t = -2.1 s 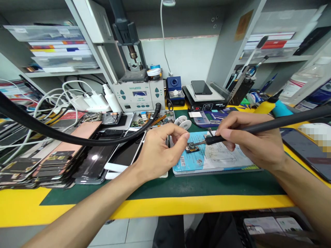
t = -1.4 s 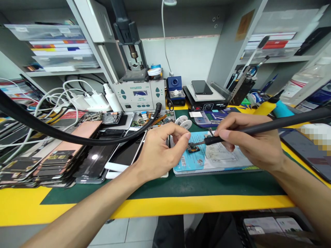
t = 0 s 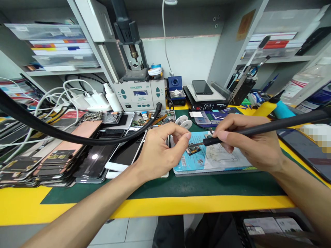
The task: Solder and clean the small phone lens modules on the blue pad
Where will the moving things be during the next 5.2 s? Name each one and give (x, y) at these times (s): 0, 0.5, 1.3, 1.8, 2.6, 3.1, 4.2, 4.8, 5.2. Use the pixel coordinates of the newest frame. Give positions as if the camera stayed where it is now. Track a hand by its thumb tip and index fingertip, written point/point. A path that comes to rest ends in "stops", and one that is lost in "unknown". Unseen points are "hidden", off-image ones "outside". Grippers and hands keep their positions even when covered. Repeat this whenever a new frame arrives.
black soldering iron: (246, 132) (250, 121) (223, 138) (262, 109) (190, 72) (179, 74) (180, 80) stops
metal tweezers: hidden hidden hidden hidden hidden hidden (234, 107) (258, 99) (196, 118)
thin solder wire: (190, 140) (185, 126) (189, 124) (182, 125) hidden hidden hidden hidden (171, 121)
left hand: (188, 135)/(189, 142) (186, 125)/(185, 130) (190, 124)/(188, 132) (184, 122)/(182, 132) (169, 122)/(172, 130) (170, 123)/(172, 131) (170, 122)/(170, 132) (173, 124)/(173, 129) (165, 117)/(164, 122)
right hand: (216, 131)/(220, 142) (224, 112)/(211, 112) (198, 135)/(196, 128) (234, 101)/(228, 98) (179, 70)/(182, 71) (171, 75)/(175, 74) (227, 122)/(227, 117) (252, 96)/(256, 92) (192, 110)/(190, 121)

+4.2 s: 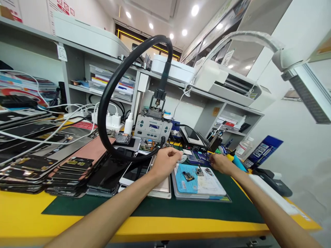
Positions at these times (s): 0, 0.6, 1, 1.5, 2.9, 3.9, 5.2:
metal tweezers: (212, 154) (225, 151) (198, 154) (202, 171) (199, 171) (198, 168) (191, 171)
left hand: (184, 153)/(182, 160) (186, 155)/(184, 158) (178, 149)/(176, 153) (183, 150)/(180, 155) (184, 152)/(182, 157) (185, 153)/(183, 158) (183, 158)/(182, 163)
right hand: (208, 163)/(207, 160) (221, 149)/(223, 147) (197, 149)/(193, 155) (192, 159)/(189, 170) (192, 160)/(190, 170) (192, 168)/(189, 172) (198, 173)/(190, 168)

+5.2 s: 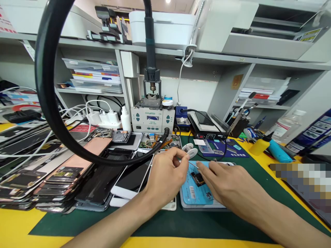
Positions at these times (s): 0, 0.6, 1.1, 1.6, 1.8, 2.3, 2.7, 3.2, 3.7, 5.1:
black soldering iron: (187, 111) (187, 111) (187, 111) (187, 111) (187, 111) (187, 111) (187, 111) (187, 111) (187, 111) (229, 134)
metal tweezers: (203, 170) (200, 171) (212, 174) (228, 152) (225, 175) (219, 166) hidden hidden hidden hidden
thin solder wire: (188, 157) (186, 157) (188, 156) (190, 155) (192, 155) (191, 156) (190, 159) (184, 156) hidden (197, 169)
left hand: (187, 157)/(188, 162) (186, 156)/(187, 161) (187, 154)/(186, 159) (190, 151)/(187, 157) (195, 152)/(190, 157) (194, 153)/(192, 158) (195, 157)/(187, 159) (187, 152)/(183, 155) (179, 152)/(180, 155) (198, 168)/(197, 171)
right hand: (213, 174)/(200, 167) (207, 170)/(198, 167) (206, 172)/(199, 169) (226, 159)/(226, 168) (216, 162)/(213, 182) (217, 165)/(214, 178) (239, 149)/(233, 149) (232, 132)/(228, 135) (183, 109)/(185, 109) (238, 129)/(238, 131)

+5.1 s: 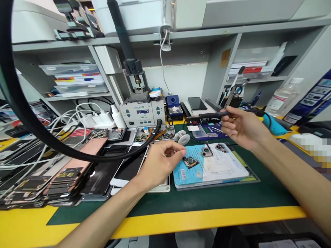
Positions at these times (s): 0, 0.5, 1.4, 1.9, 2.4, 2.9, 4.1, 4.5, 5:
black soldering iron: (217, 115) (214, 116) (213, 116) (214, 116) (217, 116) (218, 120) (222, 117) (228, 118) (224, 122)
thin solder wire: (186, 153) (187, 154) (188, 153) (188, 153) (187, 151) (187, 150) (191, 146) (193, 144) (188, 146)
left hand: (186, 152)/(186, 155) (187, 153)/(187, 156) (187, 153)/(187, 155) (187, 153)/(188, 156) (186, 151)/(187, 154) (186, 150)/(186, 153) (194, 145)/(189, 147) (196, 144)/(191, 147) (190, 144)/(187, 148)
right hand: (226, 108)/(226, 111) (225, 109)/(225, 113) (225, 109)/(225, 113) (226, 109)/(225, 113) (230, 109)/(229, 112) (230, 110)/(230, 115) (228, 110)/(232, 113) (232, 108)/(238, 112) (228, 110)/(233, 115)

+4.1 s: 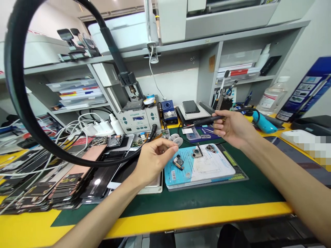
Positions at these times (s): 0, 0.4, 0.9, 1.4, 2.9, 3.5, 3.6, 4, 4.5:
thin solder wire: (178, 148) (179, 146) (176, 148) (175, 149) (174, 153) stops
left hand: (180, 148)/(177, 149) (182, 146)/(179, 149) (177, 147)/(175, 150) (176, 148)/(175, 151) (174, 153)/(175, 156) (173, 153)/(174, 158) (174, 154)/(174, 159) (175, 154)/(175, 161) (176, 153)/(176, 157)

